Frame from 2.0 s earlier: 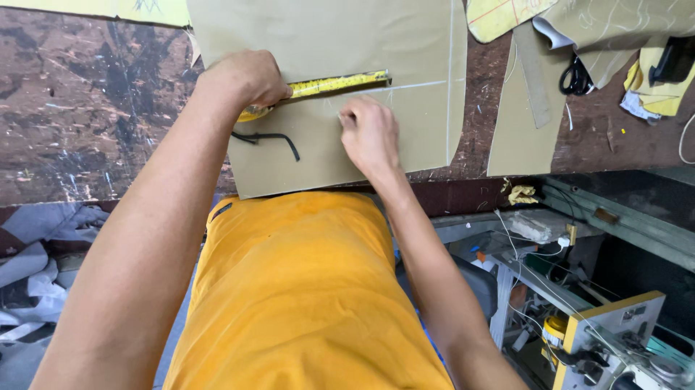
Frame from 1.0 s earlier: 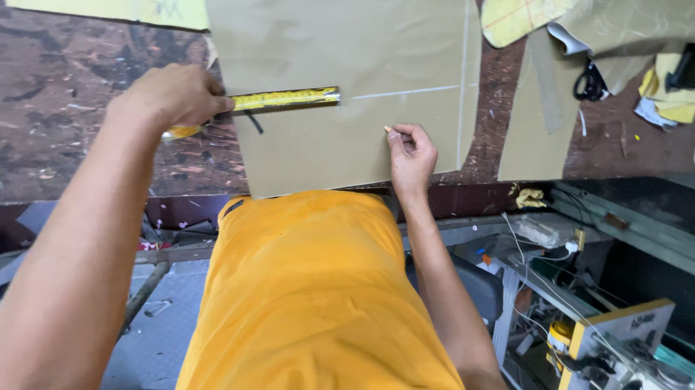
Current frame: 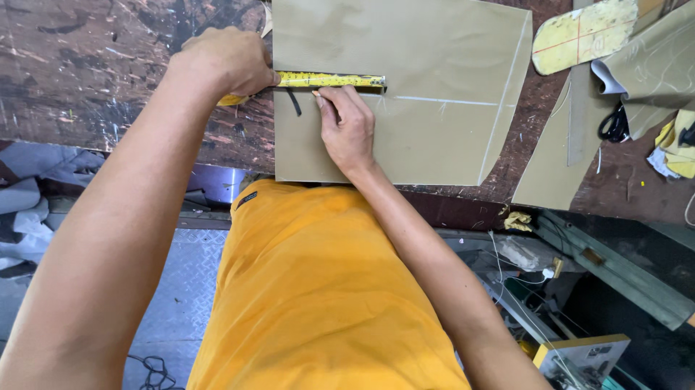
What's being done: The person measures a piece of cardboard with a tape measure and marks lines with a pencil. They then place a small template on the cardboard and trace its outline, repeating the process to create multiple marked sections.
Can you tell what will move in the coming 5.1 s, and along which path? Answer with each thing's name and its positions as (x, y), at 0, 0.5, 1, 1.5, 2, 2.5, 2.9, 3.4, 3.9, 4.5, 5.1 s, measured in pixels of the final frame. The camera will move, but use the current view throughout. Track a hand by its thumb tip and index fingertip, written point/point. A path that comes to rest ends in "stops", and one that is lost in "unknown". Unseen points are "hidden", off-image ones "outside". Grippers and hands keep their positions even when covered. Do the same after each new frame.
yellow tape measure: (241, 93) (243, 93) (251, 95) (279, 93) (285, 92) (264, 92) outside (146, 3) hidden hidden hidden
short white marking pencil: (318, 94) (319, 104) (318, 108) (313, 110) (314, 110) (379, 176) (437, 201) hidden hidden hidden hidden
yellow oval template with red cross: (582, 36) (582, 36) (582, 36) (582, 36) (582, 36) (582, 36) (582, 36) (582, 36) (569, 35) (546, 71) (486, 112)
tan cardboard sheet with white lines: (393, 87) (393, 87) (393, 87) (393, 87) (393, 87) (393, 87) (393, 87) (392, 95) (387, 99) (386, 82) (386, 82)
left hand: (274, 83)/(263, 69) (266, 79)/(254, 63) (285, 61)/(276, 38) (298, 65)/(305, 51) (294, 72)/(307, 50) (297, 59)/(283, 49) (192, 6)/outside (387, 142)/(386, 92) (420, 147)/(416, 71) (421, 133)/(416, 72) (449, 140)/(461, 79)
right hand: (321, 101)/(321, 94) (323, 107)/(323, 102) (322, 111)/(320, 106) (317, 114)/(317, 110) (319, 107)/(318, 104) (389, 161)/(384, 166) (442, 182)/(434, 181) (514, 161)/(510, 156) (568, 45)/(616, 32) (556, 77)/(557, 71) (489, 115)/(503, 97)

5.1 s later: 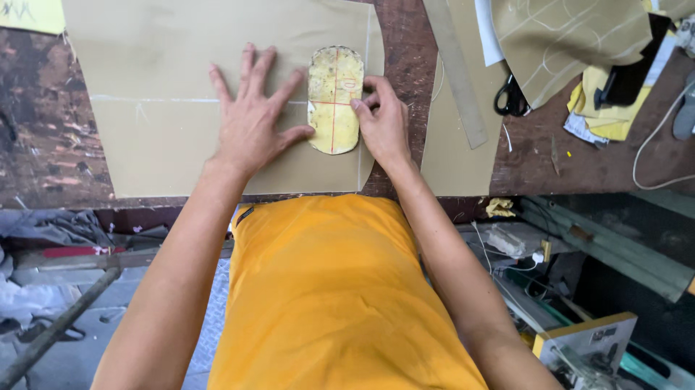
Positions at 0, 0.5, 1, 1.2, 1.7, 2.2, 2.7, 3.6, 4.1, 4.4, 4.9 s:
left hand: (312, 136)/(300, 71) (328, 143)/(322, 75) (328, 139)/(323, 73) (320, 139)/(321, 71) (319, 138)/(318, 65) (323, 135)/(321, 64) (317, 141)/(319, 61) (315, 144)/(309, 67) (329, 141)/(332, 65) (326, 144)/(330, 65) (329, 143)/(326, 57)
right hand: (355, 103)/(365, 81) (374, 134)/(386, 106) (356, 145)/(364, 114) (357, 146)/(366, 115) (356, 145)/(363, 113) (357, 142)/(367, 110) (358, 143)/(366, 112) (357, 143)/(366, 95) (356, 145)/(364, 97) (359, 144)/(369, 98) (360, 142)/(371, 96)

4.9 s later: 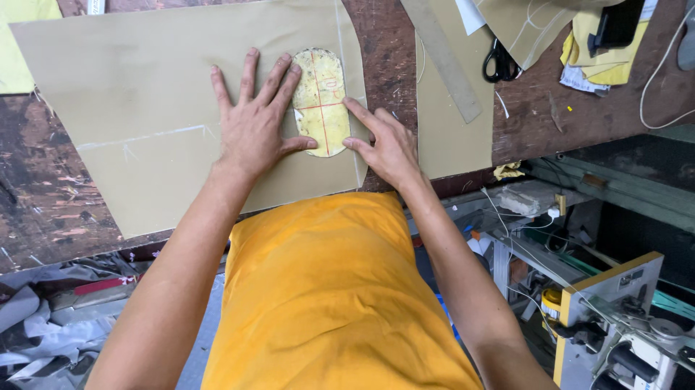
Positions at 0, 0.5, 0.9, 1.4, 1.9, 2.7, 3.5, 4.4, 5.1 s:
short white marking pencil: hidden hidden hidden hidden hidden hidden (413, 142) (326, 38) (319, 36)
left hand: (315, 152)/(294, 65) (313, 149)/(292, 64) (310, 148)/(304, 71) (310, 150)/(307, 71) (315, 151)/(312, 73) (314, 151)/(311, 69) (324, 151)/(327, 68) stops
right hand: (346, 144)/(348, 96) (347, 143)/(353, 95) (346, 142)/(346, 105) (348, 146)/(346, 102) (350, 147)/(346, 102) (348, 145)/(348, 103) (413, 131)/(403, 115) (324, 40)/(320, 28) (319, 39)/(319, 34)

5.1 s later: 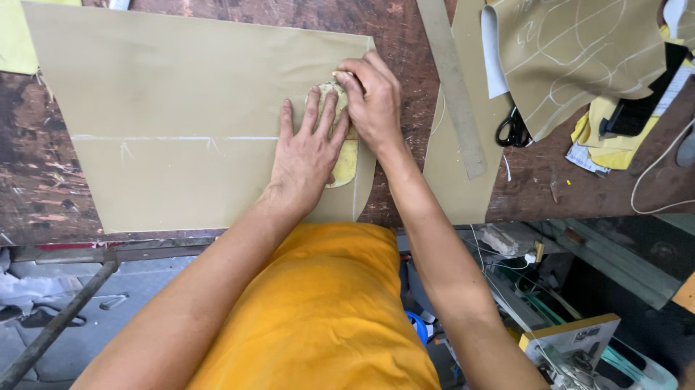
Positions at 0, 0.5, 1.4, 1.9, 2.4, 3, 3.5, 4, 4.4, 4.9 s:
short white marking pencil: (341, 74) (337, 75) (356, 75) (345, 197) (338, 197) (342, 210) (409, 192) (362, 156) hidden hidden
yellow oval template with red cross: (331, 135) (332, 134) (335, 140) (336, 137) (339, 137) (337, 137) (296, 141) (251, 140) (244, 133) (248, 138)
left hand: (323, 177)/(342, 108) (325, 178)/(343, 109) (327, 181)/(342, 107) (328, 186)/(351, 115) (329, 185)/(353, 116) (329, 183)/(354, 114) (300, 197)/(304, 129) (262, 197)/(259, 123) (269, 192)/(251, 120) (259, 186)/(236, 116)
right hand: (340, 76)/(341, 72) (340, 77)/(339, 71) (360, 72)/(363, 68) (349, 201)/(346, 191) (343, 206)/(339, 199) (347, 207)/(347, 203) (416, 192)/(410, 191) (360, 155)/(353, 152) (275, 169)/(277, 120) (279, 170)/(279, 122)

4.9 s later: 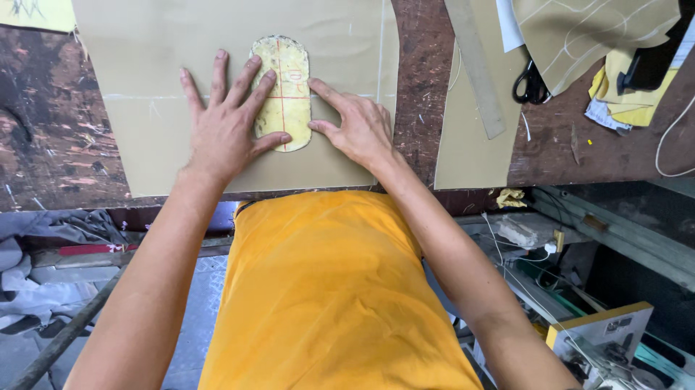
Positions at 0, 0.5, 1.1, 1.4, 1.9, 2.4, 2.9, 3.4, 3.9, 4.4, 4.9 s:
short white marking pencil: hidden hidden hidden hidden hidden (313, 20) (288, 23) (293, 20) (326, 74) stops
left hand: (290, 143)/(270, 73) (270, 140)/(264, 71) (264, 141)/(260, 63) (276, 143)/(275, 56) (275, 131)/(280, 57) (288, 108)/(295, 57) (293, 109)/(291, 58) (282, 111)/(291, 53) (272, 136)/(263, 49) (271, 135)/(258, 46) (274, 133)/(257, 45)
right hand: (309, 127)/(311, 78) (308, 130)/(312, 79) (310, 128)/(314, 76) (309, 127)/(313, 77) (310, 127)/(314, 75) (299, 28)/(298, 26) (287, 26)/(282, 19) (291, 23)/(286, 14) (307, 127)/(310, 66) stops

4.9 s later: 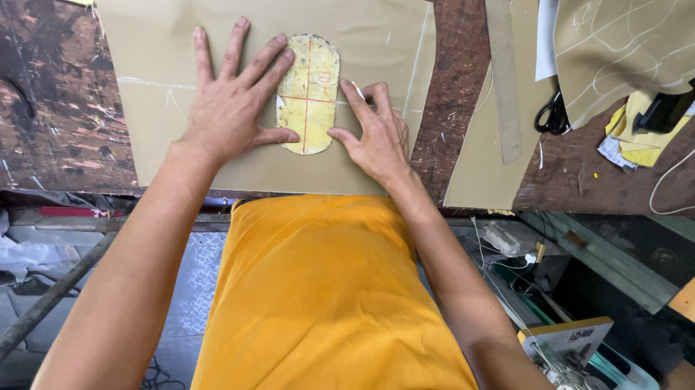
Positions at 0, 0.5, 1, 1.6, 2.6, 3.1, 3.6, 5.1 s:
short white marking pencil: (359, 92) (342, 53) (312, 32) (307, 26) (307, 152) (308, 159) (350, 154) hidden
yellow oval template with red cross: (307, 95) (310, 98) (306, 95) (307, 95) (314, 91) (313, 95) (304, 100) (267, 129)
left hand: (294, 143)/(289, 52) (290, 122)/(308, 68) (295, 122)/(306, 61) (296, 119)/(308, 62) (294, 147)/(315, 53) (295, 146)/(317, 52) (303, 154)/(309, 69) outside
right hand: (330, 137)/(344, 82) (343, 58)/(336, 40) (310, 34)/(308, 25) (312, 24)/(312, 18) (311, 156)/(312, 152) (312, 157)/(313, 154) (351, 164)/(345, 154) (265, 139)/(303, 125)

